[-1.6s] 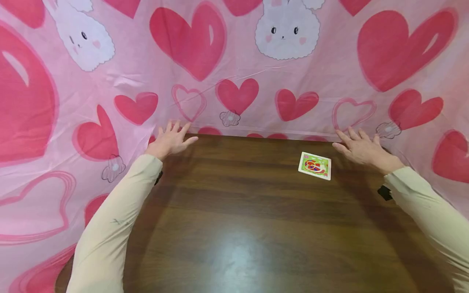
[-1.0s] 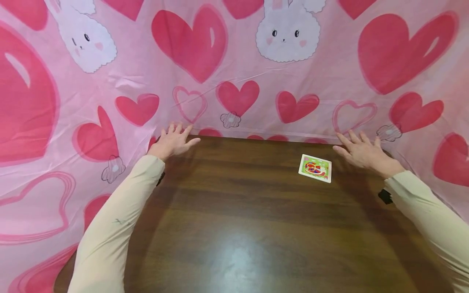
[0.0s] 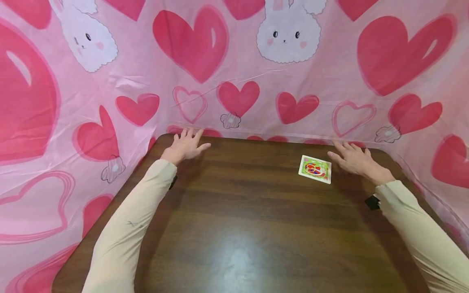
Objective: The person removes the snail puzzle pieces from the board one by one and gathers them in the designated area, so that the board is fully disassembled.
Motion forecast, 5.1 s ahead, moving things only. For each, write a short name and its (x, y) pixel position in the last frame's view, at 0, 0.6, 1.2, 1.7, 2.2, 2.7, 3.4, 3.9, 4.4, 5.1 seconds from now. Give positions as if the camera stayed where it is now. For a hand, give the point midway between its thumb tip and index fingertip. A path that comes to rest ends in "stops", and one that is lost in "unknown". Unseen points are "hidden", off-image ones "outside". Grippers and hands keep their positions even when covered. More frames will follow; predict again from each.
snail puzzle board: (315, 169) (315, 169) (315, 169) (316, 169) (315, 169) (314, 169) (309, 171) (303, 172) (295, 174) (290, 176)
left hand: (205, 136) (220, 144) unknown
right hand: (332, 147) (330, 155) (327, 165) (324, 171) (323, 174) (322, 174) (319, 174) (312, 176) (304, 178) (299, 179)

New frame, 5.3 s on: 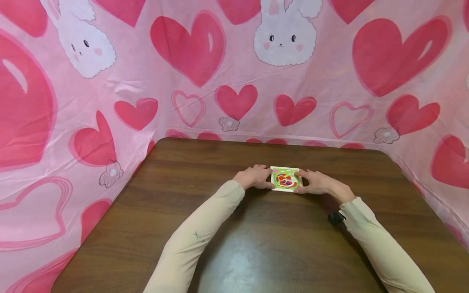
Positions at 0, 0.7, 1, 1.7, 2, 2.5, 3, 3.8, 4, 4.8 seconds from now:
snail puzzle board: (287, 179) (276, 182) (272, 183) stops
right hand: (296, 183) (286, 186) stops

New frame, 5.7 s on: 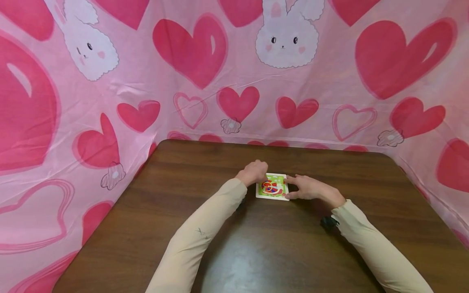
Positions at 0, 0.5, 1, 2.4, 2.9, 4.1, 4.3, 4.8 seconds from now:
green corner puzzle piece: (262, 178) (264, 178) (265, 177) (252, 178) (239, 172) (217, 170) stops
left hand: (266, 179) (267, 179) (270, 178) (254, 176) (240, 171) (216, 168) stops

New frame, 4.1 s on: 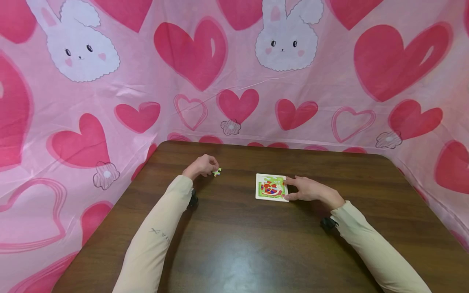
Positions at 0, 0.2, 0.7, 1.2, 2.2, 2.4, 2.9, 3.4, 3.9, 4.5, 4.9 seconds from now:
left hand: (216, 169) (216, 170) (216, 171) (219, 167) (241, 165) (247, 167) (259, 172) (268, 178) (270, 181) stops

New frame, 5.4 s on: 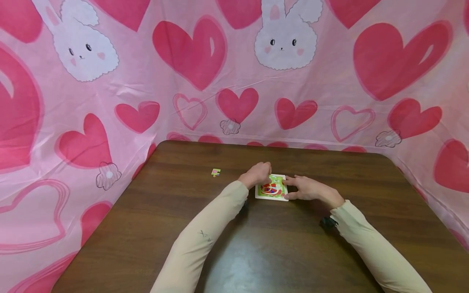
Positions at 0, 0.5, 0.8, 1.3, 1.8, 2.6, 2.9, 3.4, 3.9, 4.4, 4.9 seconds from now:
green edge puzzle piece: (272, 178) (273, 178) (272, 178) (273, 176) (270, 174) (250, 170) (246, 170) (241, 173) (234, 174) (231, 173) (229, 174)
left hand: (271, 179) (272, 180) (272, 180) (273, 178) (269, 174) (249, 168) (243, 168) (238, 170) (232, 171) (229, 170) (228, 166)

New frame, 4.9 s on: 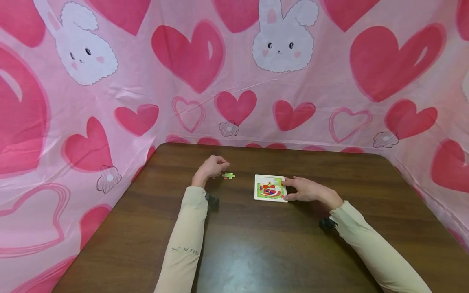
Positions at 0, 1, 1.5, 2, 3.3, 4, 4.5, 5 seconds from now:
left hand: (228, 167) (249, 168) (267, 174) (275, 177) (278, 182) stops

